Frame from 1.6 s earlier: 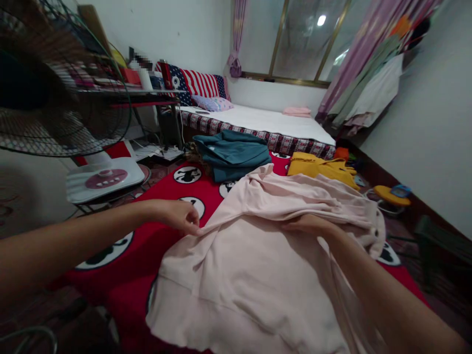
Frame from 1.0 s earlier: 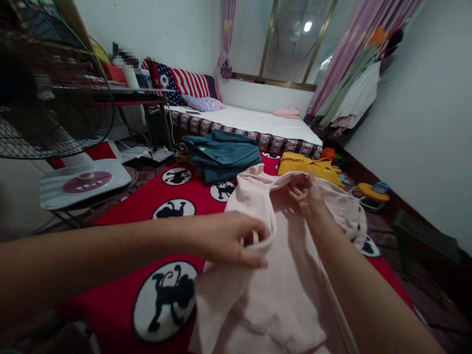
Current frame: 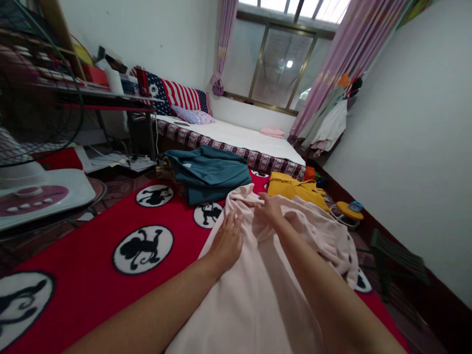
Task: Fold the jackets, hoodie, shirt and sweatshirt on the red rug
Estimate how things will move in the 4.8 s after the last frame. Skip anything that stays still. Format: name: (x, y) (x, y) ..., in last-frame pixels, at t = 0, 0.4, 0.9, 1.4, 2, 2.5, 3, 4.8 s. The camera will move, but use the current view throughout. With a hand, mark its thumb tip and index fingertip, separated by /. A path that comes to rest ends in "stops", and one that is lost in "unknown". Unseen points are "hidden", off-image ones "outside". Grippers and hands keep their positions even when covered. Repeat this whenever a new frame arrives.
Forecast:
pale pink sweatshirt: (262, 270) (265, 269) (266, 266) (261, 262) (266, 278) (268, 283) (268, 287) (272, 268)
left hand: (240, 234)/(244, 216) (246, 230)/(243, 214) (253, 236)/(252, 225) (256, 240)/(252, 220) (253, 241)/(249, 223) (253, 241)/(249, 223) (250, 235)/(247, 219) (245, 192)/(248, 193)
right hand: (255, 204)/(256, 199) (288, 204)/(284, 210) (247, 197)/(251, 192) (243, 184)/(247, 177) (311, 219)/(312, 220) (320, 243)/(319, 230) (383, 198)/(385, 199) outside

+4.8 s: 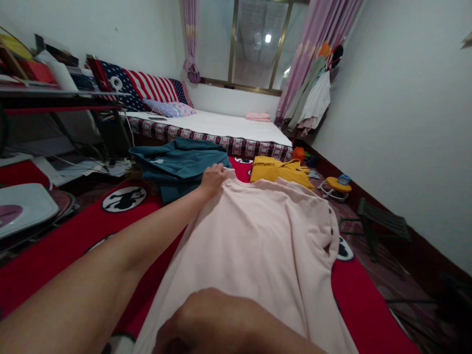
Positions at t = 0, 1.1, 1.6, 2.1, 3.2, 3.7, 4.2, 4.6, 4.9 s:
pale pink sweatshirt: (251, 254) (246, 264) (251, 261) (253, 266) (247, 302) (246, 305) (224, 285) (235, 265) (238, 258)
left hand: (224, 181)/(228, 181) (236, 216)/(237, 204) (236, 216)/(236, 205) (239, 214)/(243, 210) (235, 225)/(245, 217) (226, 188)/(237, 187) (204, 197)/(207, 194) (246, 238)/(247, 229) (243, 228)/(241, 230)
right hand: outside (306, 202)/(305, 193) (334, 215)/(329, 217) (363, 189)/(344, 182) outside (353, 336)/(331, 309) (253, 295)/(249, 283) (277, 212)/(276, 203) (278, 191)/(280, 187)

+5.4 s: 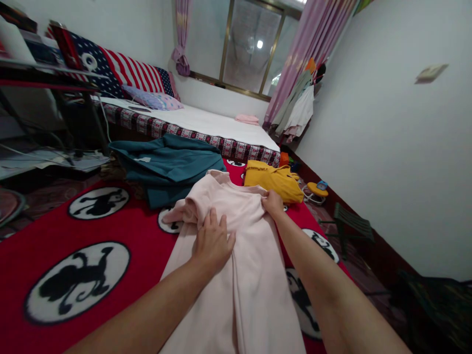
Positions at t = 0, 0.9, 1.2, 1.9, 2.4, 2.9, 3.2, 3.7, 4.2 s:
pale pink sweatshirt: (233, 264) (234, 265) (233, 267) (229, 281) (225, 296) (222, 322) (225, 328) (227, 314) (215, 292)
left hand: (233, 230)/(227, 216) (239, 235)/(240, 217) (239, 235)/(234, 214) (238, 234)/(234, 216) (238, 234)/(234, 216) (238, 233)/(236, 215) (226, 262)/(228, 240) outside (178, 213)/(173, 211)
right hand: (264, 197)/(265, 194) (241, 187)/(240, 184) (254, 199)/(251, 192) (271, 245)/(269, 240) (270, 248)/(271, 249) (275, 274)/(268, 261) (249, 305)/(234, 311) (243, 277)/(232, 263) (237, 245)/(230, 234)

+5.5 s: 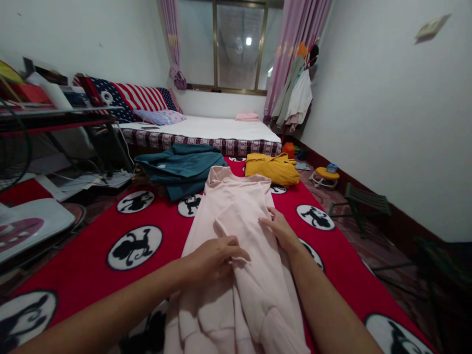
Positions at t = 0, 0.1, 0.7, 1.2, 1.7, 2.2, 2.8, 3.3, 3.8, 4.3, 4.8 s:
pale pink sweatshirt: (237, 256) (238, 258) (233, 256) (239, 247) (237, 242) (234, 249) (236, 249) (234, 242) (237, 232) stops
left hand: (228, 267)/(250, 263) (220, 259)/(233, 266) (247, 236)/(248, 217) (249, 239)/(252, 222) (250, 247)/(255, 225) (229, 213)/(232, 204) (227, 214)/(232, 204) (229, 214)/(236, 208) (232, 216)/(233, 211) stops
right hand: (258, 219)/(260, 208) (259, 220)/(261, 208) (259, 219)/(260, 210) (257, 193)/(260, 187) (264, 199)/(261, 192) (257, 214)/(251, 209) (268, 237)/(264, 234) (238, 203)/(234, 205) (214, 171)/(215, 172) (214, 164)/(217, 167) (213, 179)/(214, 177)

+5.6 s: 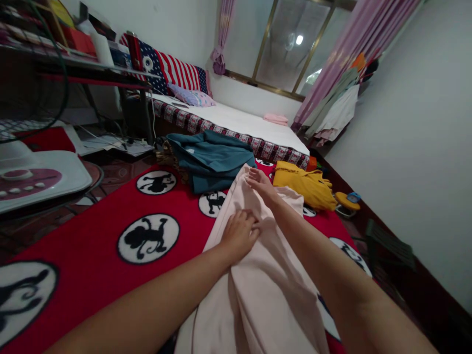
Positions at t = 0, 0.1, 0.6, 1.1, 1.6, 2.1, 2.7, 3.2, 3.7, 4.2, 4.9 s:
pale pink sweatshirt: (254, 261) (253, 269) (254, 290) (262, 295) (258, 295) (271, 268) (267, 227) (261, 256) (257, 251) (250, 246) (247, 246)
left hand: (258, 230)/(258, 224) (258, 229)/(258, 223) (254, 230)/(263, 223) outside (189, 300)/(222, 300) (239, 254)/(240, 252) (237, 228)/(234, 203) (244, 215)/(240, 202) (264, 226)/(269, 212) (235, 198)/(235, 190) (226, 195)/(223, 195)
right hand: (246, 181)/(248, 172) (253, 196)/(252, 186) (321, 308)/(295, 290) (303, 308)/(290, 302) outside/(301, 328) (318, 276)/(306, 267) (307, 251)/(305, 233) (304, 232)/(302, 219) (271, 221)/(268, 205) (273, 217)/(274, 208) (284, 219)/(282, 210)

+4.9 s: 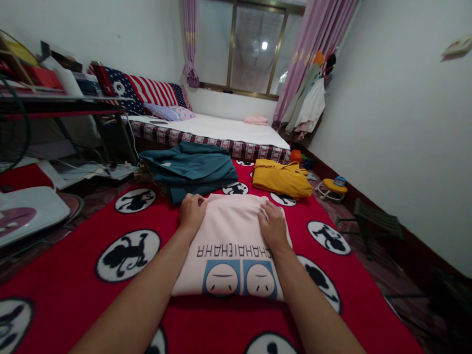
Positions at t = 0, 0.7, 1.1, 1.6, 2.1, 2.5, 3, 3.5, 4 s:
pale pink sweatshirt: (232, 244) (267, 174) (252, 204) (252, 204) (267, 223) (270, 224) (272, 223) (261, 215) (284, 163)
left hand: (206, 200)/(204, 200) (217, 170)/(214, 165) (215, 219)/(227, 225) (229, 214)/(219, 196) (292, 289)/(290, 257) (235, 211)/(229, 192) (245, 221)/(243, 222) (224, 205)/(226, 210) (227, 210)/(229, 214)
right hand: (262, 212)/(260, 203) (311, 184)/(315, 176) (306, 207)/(304, 204) (280, 208)/(294, 203) (300, 199)/(314, 193) (299, 208)/(312, 217) unknown

